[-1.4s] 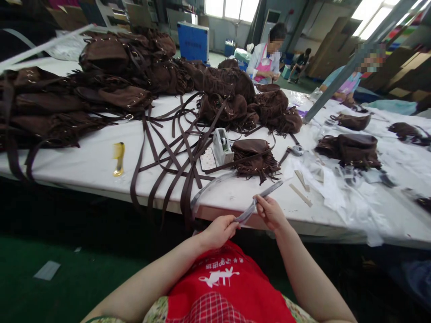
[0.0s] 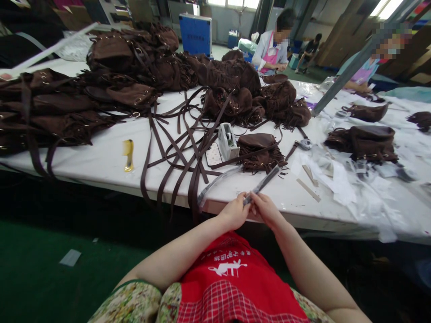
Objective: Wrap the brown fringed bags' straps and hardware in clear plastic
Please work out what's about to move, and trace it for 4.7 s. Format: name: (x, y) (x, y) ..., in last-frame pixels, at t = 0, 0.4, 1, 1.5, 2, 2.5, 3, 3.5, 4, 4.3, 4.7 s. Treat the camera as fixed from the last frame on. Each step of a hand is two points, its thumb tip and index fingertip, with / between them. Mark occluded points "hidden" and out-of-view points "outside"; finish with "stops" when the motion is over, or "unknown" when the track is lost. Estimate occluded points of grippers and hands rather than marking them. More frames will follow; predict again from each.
long brown strap in clear plastic sleeve: (248, 199) (259, 199) (262, 191) (256, 192) (255, 193) (251, 195) (255, 193) (252, 197) (250, 194) stops
left hand: (248, 206)/(246, 194) (256, 202)/(252, 205) (256, 200)/(254, 194) (252, 189)/(248, 191) (257, 205)/(253, 204) (251, 203)/(250, 202) (254, 198)/(251, 198) (252, 203)/(252, 197) (250, 203)/(249, 199) (244, 201)/(245, 199) (246, 202)/(247, 195)
right hand: (252, 192)/(249, 202) (261, 185)/(267, 192) (264, 181)/(264, 185) (259, 182)/(259, 189) (256, 196)/(259, 197) (255, 197)/(254, 199) (260, 189)/(257, 188) (255, 194)/(256, 195) (252, 194)/(252, 192) (250, 192)/(249, 192) (249, 193)/(248, 191)

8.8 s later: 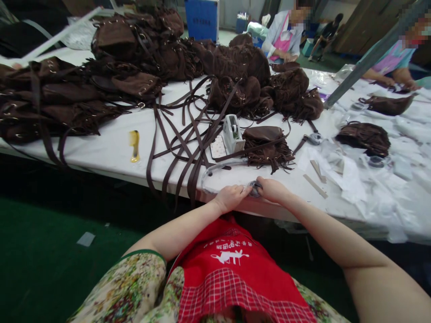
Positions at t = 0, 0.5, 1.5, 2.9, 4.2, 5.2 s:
long brown strap in clear plastic sleeve: (255, 188) (256, 184) (257, 183) (259, 189) (263, 182) (262, 183)
left hand: (244, 195)/(252, 189) (253, 194)/(254, 194) (256, 195)/(255, 191) (253, 195)/(255, 186) (264, 194)/(259, 188) (255, 188)/(260, 190)
right hand: (259, 188)/(259, 186) (258, 186)/(258, 183) (261, 187)/(259, 184) (261, 186)/(255, 184) (265, 181)/(263, 179) (318, 190)/(315, 187)

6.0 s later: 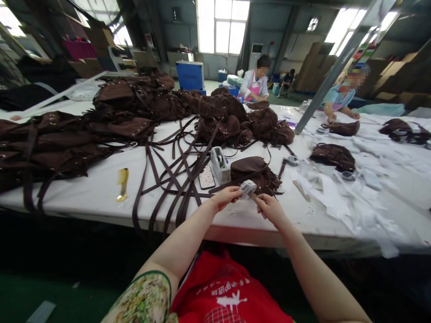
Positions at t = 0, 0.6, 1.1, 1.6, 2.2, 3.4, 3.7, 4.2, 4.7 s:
long brown strap in clear plastic sleeve: (247, 188) (251, 196) (250, 203) (250, 203) (251, 202) (249, 205) (249, 203) (250, 205) (250, 201)
tan cardboard strip: (254, 196) (250, 199) (249, 205) (250, 208) hidden hidden hidden hidden hidden
left hand: (246, 193)/(245, 197) (249, 201)/(247, 205) (252, 211)/(251, 198) (253, 214)/(250, 213) (250, 210)/(253, 209) (252, 210)/(254, 208) (251, 207)/(253, 208) (250, 207)/(253, 207) (250, 204)/(252, 206)
right hand: (255, 198)/(255, 202) (256, 207)/(250, 205) (251, 207)/(253, 206) (253, 207)/(250, 210) (263, 216)/(249, 206) (228, 178)/(230, 182) (251, 193)/(250, 197) (250, 207)/(250, 213) (251, 210)/(248, 210)

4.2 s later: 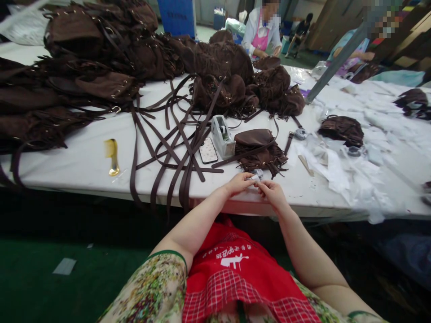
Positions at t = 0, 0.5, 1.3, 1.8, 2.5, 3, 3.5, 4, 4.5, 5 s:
long brown strap in clear plastic sleeve: (256, 180) (256, 176) (259, 176) (253, 179) (244, 166) stops
brown fringed bag: (259, 149) (259, 149) (259, 149) (259, 149) (259, 149) (271, 153) stops
short brown strap with buckle: (288, 144) (288, 144) (288, 144) (288, 144) (296, 138) (282, 187) (285, 201) stops
left hand: (257, 183)/(258, 182) (257, 179)/(257, 181) (255, 177)/(255, 183) (256, 186)/(257, 180) (243, 173)/(244, 168) (236, 171)/(240, 163) stops
right hand: (257, 183)/(255, 187) (257, 185)/(253, 185) (255, 182)/(254, 187) (260, 187)/(261, 194) (292, 150)/(286, 149) (283, 192)/(284, 193) (333, 179)/(329, 180) (329, 177)/(331, 186) (322, 184)/(325, 188) (325, 182)/(319, 186)

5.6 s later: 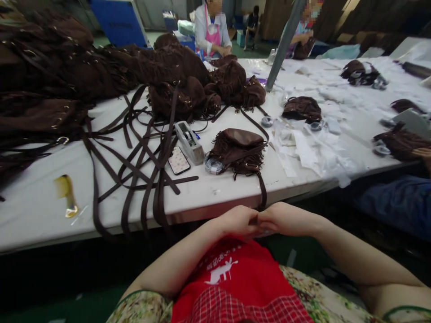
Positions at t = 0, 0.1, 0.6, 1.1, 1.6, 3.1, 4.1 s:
short brown strap with buckle: (263, 193) (263, 193) (255, 202) (251, 206) (251, 201) (257, 196) (259, 192)
small clear plastic pouch: (261, 230) (261, 227) (229, 214) (229, 218) (233, 216) (242, 219) (243, 216)
left hand: (263, 231)/(261, 227) (256, 227)/(253, 228) (227, 220)/(222, 220) (230, 223)/(224, 225) (238, 221)/(233, 222) (247, 217)/(247, 218) (255, 211)/(252, 211)
right hand: (261, 227)/(264, 231) (263, 218)/(266, 222) (252, 207)/(247, 214) (245, 207)/(241, 217) (239, 216)/(241, 220) (250, 207)/(245, 202) (256, 199)/(253, 203)

